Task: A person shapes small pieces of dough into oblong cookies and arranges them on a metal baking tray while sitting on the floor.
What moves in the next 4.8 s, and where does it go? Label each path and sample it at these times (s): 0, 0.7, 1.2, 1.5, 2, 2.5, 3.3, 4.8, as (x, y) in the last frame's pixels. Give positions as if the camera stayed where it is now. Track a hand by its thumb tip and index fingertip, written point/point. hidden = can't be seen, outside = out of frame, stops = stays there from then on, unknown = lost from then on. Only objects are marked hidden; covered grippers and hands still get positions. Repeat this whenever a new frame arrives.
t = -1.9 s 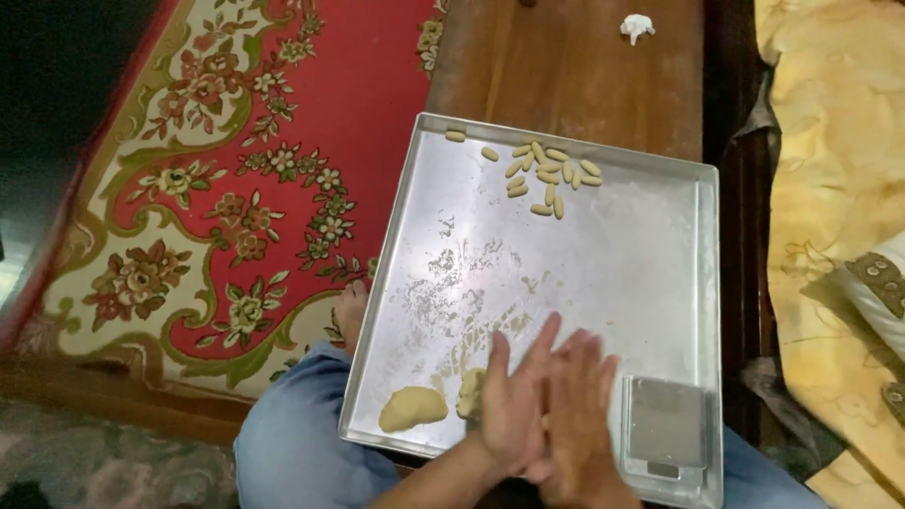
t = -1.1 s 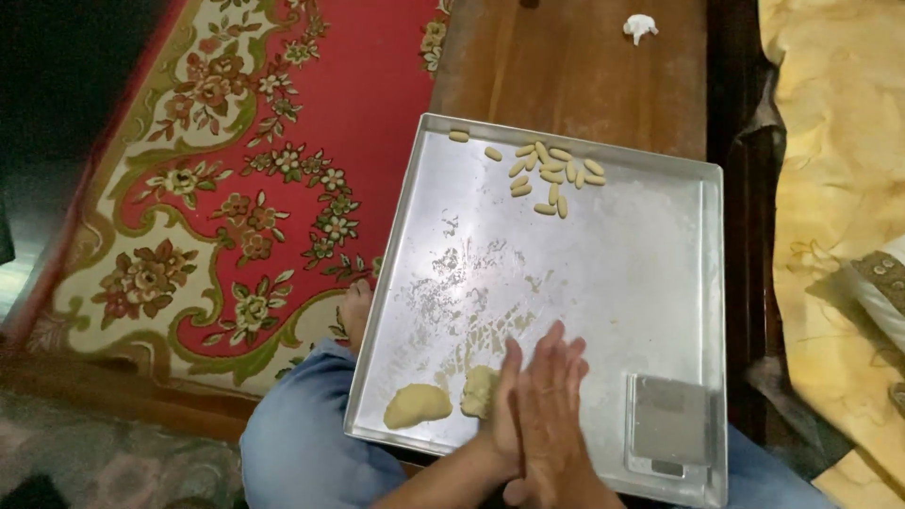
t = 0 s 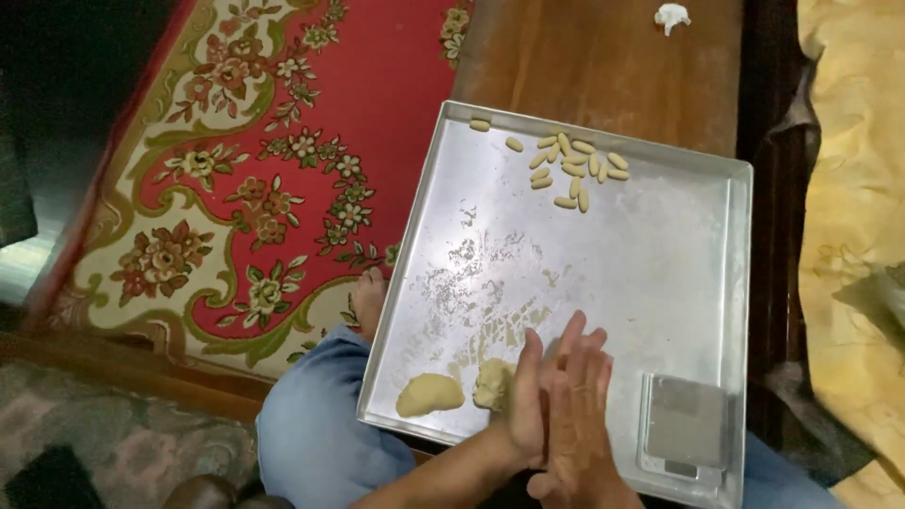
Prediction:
oblong rolled dough piece: hidden hidden (562, 418) (564, 415) hidden hidden hidden (581, 414)
left hand: (524, 332)/(585, 317) (527, 343)/(570, 326) (512, 332)/(587, 315) (515, 328)/(588, 314) (590, 369)/(592, 362) (532, 341)/(602, 334) (496, 332)/(577, 311) (560, 369)/(580, 313)
right hand: (539, 484)/(552, 376) (537, 472)/(543, 353) (565, 457)/(591, 354) (564, 446)/(597, 337) (537, 464)/(540, 348) (573, 422)/(596, 326) (532, 405)/(563, 336) (599, 428)/(599, 333)

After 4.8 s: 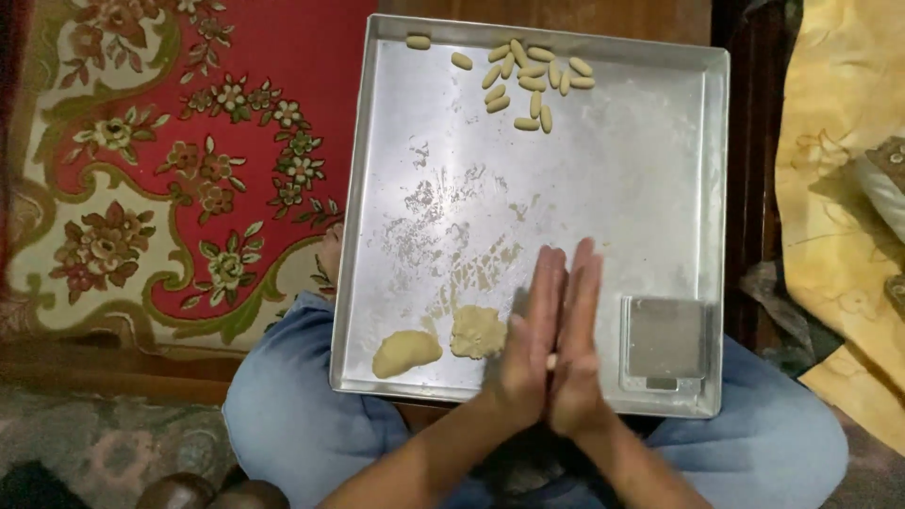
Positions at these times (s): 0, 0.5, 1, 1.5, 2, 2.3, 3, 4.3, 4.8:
oblong rolled dough piece: (552, 362) (557, 364) (553, 360) (548, 325) (545, 298) (548, 294) (547, 200) (503, 97) (503, 97)
left hand: (524, 317)/(546, 248) (527, 330)/(558, 254) (526, 319)/(558, 257) (503, 282)/(540, 253) (464, 254)/(548, 244) (464, 257)/(539, 245) (380, 219)/(429, 181) outside outside
right hand: (568, 380)/(568, 269) (607, 329)/(598, 238) (589, 313)/(590, 241) (596, 299)/(598, 225) (637, 268)/(633, 236) (550, 308)/(562, 271) (574, 258)/(590, 229) unknown

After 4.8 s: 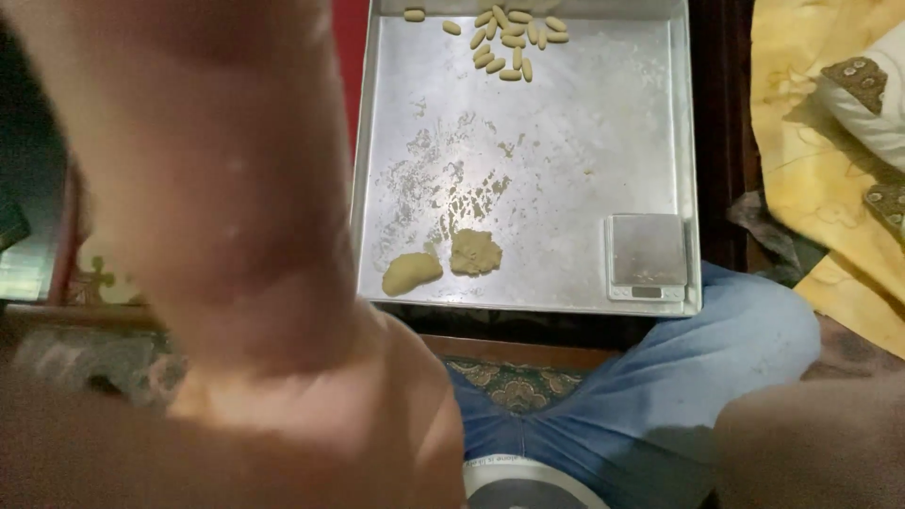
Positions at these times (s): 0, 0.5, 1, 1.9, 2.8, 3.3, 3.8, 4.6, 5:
small irregular dough piece: hidden hidden hidden hidden hidden (481, 268) (534, 219) (506, 245) (511, 240)
right hand: (669, 172)/(673, 133) (832, 129)/outside (520, 211)/(513, 199) (498, 250)/(492, 242) (495, 250)/(491, 244) (484, 262)/(473, 257) (529, 206)/(527, 201) (510, 237)/(507, 223) (515, 225)/(511, 227)

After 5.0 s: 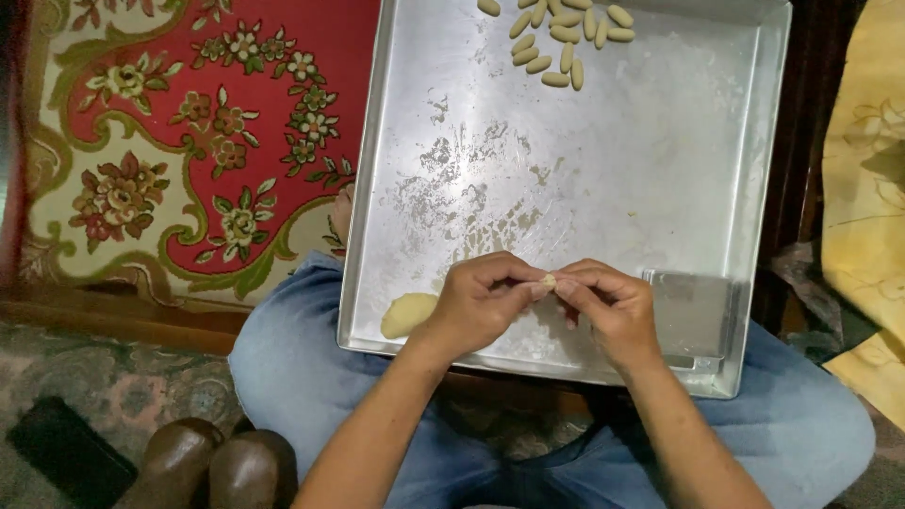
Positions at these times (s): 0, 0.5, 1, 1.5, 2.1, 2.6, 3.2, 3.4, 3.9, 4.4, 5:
small irregular dough piece: (549, 283) (553, 292) (548, 284) (556, 284) (715, 294) (715, 294) (621, 304) (588, 308) (578, 303) (594, 267) (558, 293)
left hand: (539, 290)/(546, 280) (546, 297)/(556, 270) (538, 272)/(550, 278) (546, 285)/(558, 280) (550, 284)/(546, 225) (542, 276)/(540, 224) (578, 307)/(590, 295) (573, 309)/(588, 306) (564, 296)/(569, 294) (484, 277)/(482, 285) (553, 306)/(560, 281)
right hand: (560, 281)/(555, 282) (562, 279)/(560, 295) (562, 280)/(558, 297) (564, 280)/(564, 295) (812, 289)/(807, 285) (818, 293)/(825, 298) (630, 323)/(626, 306) (592, 324)/(590, 306) (585, 313)/(582, 295) (614, 260)/(595, 253) (567, 296)/(566, 284)

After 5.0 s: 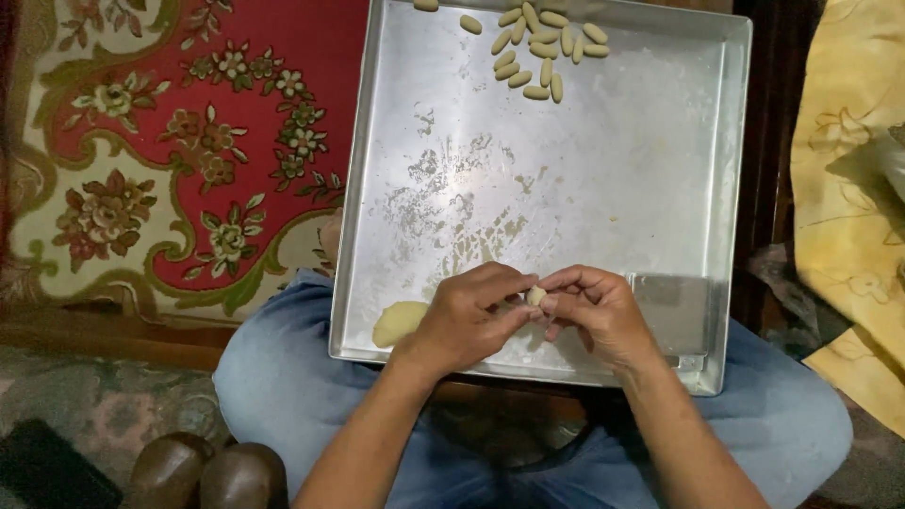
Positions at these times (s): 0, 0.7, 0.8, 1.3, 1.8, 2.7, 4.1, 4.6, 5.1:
left hand: (532, 307)/(538, 283) (532, 299)/(529, 288) (534, 303)/(528, 288) (525, 284)/(525, 267) (518, 286)/(520, 266) (499, 258)/(497, 240) (530, 293)/(533, 272) (522, 294)/(527, 287) (536, 299)/(539, 289)
right hand: (545, 300)/(543, 289) (535, 295)/(532, 293) (540, 295)/(536, 299) (609, 236)/(609, 233) (602, 228)/(607, 231) (497, 311)/(492, 307) (542, 290)/(535, 276) (541, 305)/(538, 286) (544, 308)/(548, 288)

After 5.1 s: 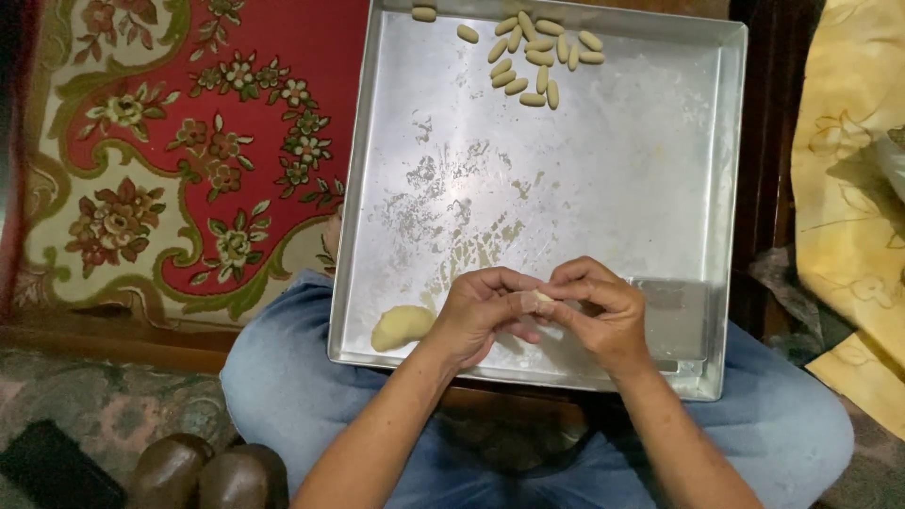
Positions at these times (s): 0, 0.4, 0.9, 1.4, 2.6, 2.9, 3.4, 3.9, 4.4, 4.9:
small irregular dough piece: (542, 298) (542, 290) (545, 289) (553, 300) (671, 315) (582, 289) (533, 310) (543, 314) (542, 302) (544, 310)
left hand: (535, 300)/(538, 291) (529, 287)/(534, 281) (535, 295)/(537, 282) (515, 286)/(520, 278) (500, 297)/(501, 309) (545, 313)/(546, 289) (530, 315)/(522, 316) (541, 330)/(545, 290) (534, 311)/(539, 294) (530, 313)/(547, 298)
right hand: (543, 309)/(546, 290) (543, 302)/(547, 283) (548, 298)/(549, 282) (550, 310)/(557, 298) (679, 317)/(677, 308) (590, 300)/(588, 287) (551, 305)/(540, 311) (556, 309)/(551, 309) (566, 291)/(540, 297) (559, 303)/(550, 327)

